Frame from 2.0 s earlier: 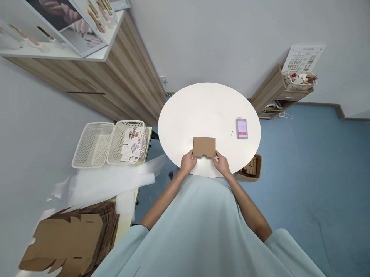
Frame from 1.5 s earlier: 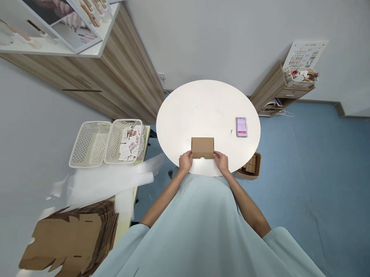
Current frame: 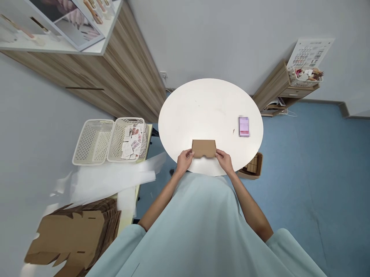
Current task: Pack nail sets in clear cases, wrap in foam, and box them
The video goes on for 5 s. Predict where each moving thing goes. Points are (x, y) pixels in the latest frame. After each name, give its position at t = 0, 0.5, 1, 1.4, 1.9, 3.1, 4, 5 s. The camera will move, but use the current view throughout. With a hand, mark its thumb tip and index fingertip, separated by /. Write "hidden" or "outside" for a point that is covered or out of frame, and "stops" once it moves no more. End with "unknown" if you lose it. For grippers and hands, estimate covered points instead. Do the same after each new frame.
small brown cardboard box: (204, 148) (204, 154) (204, 154) (205, 154) (204, 163) (252, 184) (259, 156) (249, 157)
left hand: (193, 152)/(193, 149) (191, 152)/(192, 150) (193, 153)/(191, 152) (193, 153)/(193, 153) (193, 167)/(193, 164) (239, 185)/(237, 181) (261, 163)/(260, 162) (258, 158)/(258, 157)
right hand: (216, 153)/(214, 151) (216, 153)/(215, 153) (217, 154)/(217, 154) (216, 153)/(216, 154) (215, 168)/(215, 166) (267, 195)/(267, 193) (261, 160)/(262, 161) (251, 157)/(250, 157)

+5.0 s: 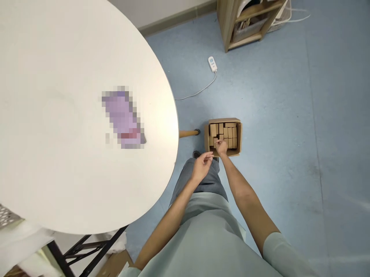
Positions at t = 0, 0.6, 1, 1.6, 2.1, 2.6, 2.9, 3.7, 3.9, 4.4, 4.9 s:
small brown cardboard box: (214, 142) (215, 151) (215, 151) hidden hidden hidden hidden hidden hidden hidden hidden
left hand: (211, 158)/(214, 153) (221, 212)/(221, 193) (170, 275)/(180, 229) outside outside outside outside outside outside outside unknown
right hand: (216, 142)/(215, 143) (231, 182)/(233, 181) (212, 244)/(219, 229) outside outside outside outside outside outside outside unknown

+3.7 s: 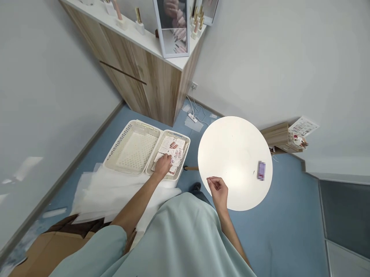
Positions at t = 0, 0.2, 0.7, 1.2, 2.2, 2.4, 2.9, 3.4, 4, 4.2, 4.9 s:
white card of purple press-on nails: hidden (172, 160) (172, 162) (238, 182) (244, 181) (241, 179) (237, 177) (237, 181) (234, 180) (234, 181) (237, 181)
left hand: (171, 164)/(171, 159) (172, 166)/(172, 161) (175, 160)/(174, 159) (243, 179)/(237, 175) (250, 183)/(244, 172) (246, 179)/(238, 168) (237, 175)/(229, 170) unknown
right hand: (210, 180)/(210, 182) (213, 181)/(213, 182) (230, 187)/(228, 187) (242, 185)/(237, 185) (246, 185)/(242, 187) (244, 187)/(242, 186) (242, 183)/(240, 185) (244, 187)/(241, 190) (239, 190)/(236, 190) (236, 192)/(234, 191) (241, 188)/(238, 189)

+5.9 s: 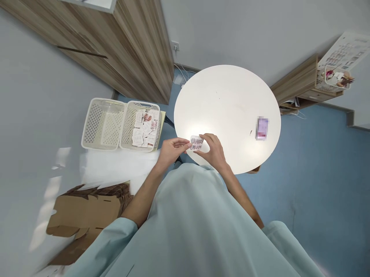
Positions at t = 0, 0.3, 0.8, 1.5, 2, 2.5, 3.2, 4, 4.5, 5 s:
white card of purple press-on nails: (197, 144) (193, 145) (188, 143) stops
clear hinged plastic case: hidden hidden hidden hidden (90, 105) (94, 113) (154, 138) (197, 152) (198, 157) (197, 154)
left hand: (194, 144)/(190, 144) (189, 146)/(186, 145) (168, 140)/(169, 138) (119, 127)/(119, 121) (101, 108)/(101, 104) (100, 114)/(101, 112) (149, 139)/(151, 138) (200, 162)/(196, 144) (198, 166)/(195, 146) (193, 167)/(189, 139)
right hand: (195, 149)/(197, 134) (192, 150)/(191, 135) (187, 149)/(188, 138) (167, 144)/(171, 128) (158, 144)/(161, 128) (159, 145)/(163, 130) (160, 142)/(164, 143) (197, 166)/(198, 148) (202, 170)/(201, 155) (209, 153)/(207, 152)

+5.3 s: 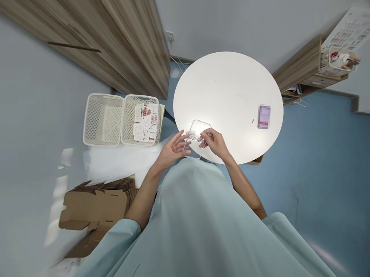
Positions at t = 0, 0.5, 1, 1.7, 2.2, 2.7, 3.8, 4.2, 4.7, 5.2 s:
white card of purple press-on nails: (191, 135) (191, 135) (191, 136) (197, 129) (198, 142) (199, 144) (193, 148) (195, 145) (195, 143) (194, 141)
clear hinged plastic case: (197, 139) (171, 141) (155, 145) (181, 140) (198, 136) (200, 137) (193, 145) (195, 145) (195, 143) (194, 141)
left hand: (191, 152)/(185, 129) (165, 147)/(164, 134) (148, 149)/(148, 140) (175, 143)/(176, 137) (192, 138)/(194, 132) (194, 138)/(196, 132) (187, 142)/(189, 137) (184, 136)/(191, 136) (188, 141)/(190, 135) (188, 145)/(188, 140)
right hand: (202, 133)/(202, 136) (185, 127)/(185, 130) (191, 139)/(191, 132) (199, 129)/(202, 125) (200, 140)/(201, 137) (201, 143)/(200, 139) (204, 134)/(200, 133) (202, 150)/(199, 145) (202, 150)/(203, 148) (198, 148)/(199, 152)

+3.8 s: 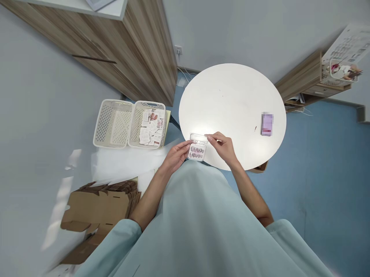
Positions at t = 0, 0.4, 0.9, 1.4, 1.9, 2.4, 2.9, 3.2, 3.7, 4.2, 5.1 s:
white card of purple press-on nails: (197, 152) (199, 149) (198, 147) (198, 145) (195, 144) (195, 140) stops
clear hinged plastic case: (197, 148) (199, 149) (198, 147) (198, 145) (195, 144) (195, 140) stops
white foam strip: hidden hidden hidden hidden hidden hidden hidden (143, 177) (145, 176) (140, 179) (212, 119)
left hand: (191, 146)/(193, 141) (189, 139)/(195, 140) (192, 144)/(195, 139) (192, 149)/(192, 144) (191, 148)/(189, 145) (192, 143)/(190, 142) (190, 144)/(189, 143) (174, 151)/(174, 151) (142, 164)/(137, 162) (133, 166)/(137, 166) (210, 133)/(208, 126)
right hand: (208, 138)/(204, 137) (205, 154)/(202, 149) (205, 154)/(207, 152) (201, 151)/(203, 156) (198, 149)/(200, 154) (198, 145)/(199, 150) (199, 145)/(201, 151) (191, 145)/(193, 149) (168, 151)/(171, 153) (162, 155)/(163, 156) (218, 131)/(218, 135)

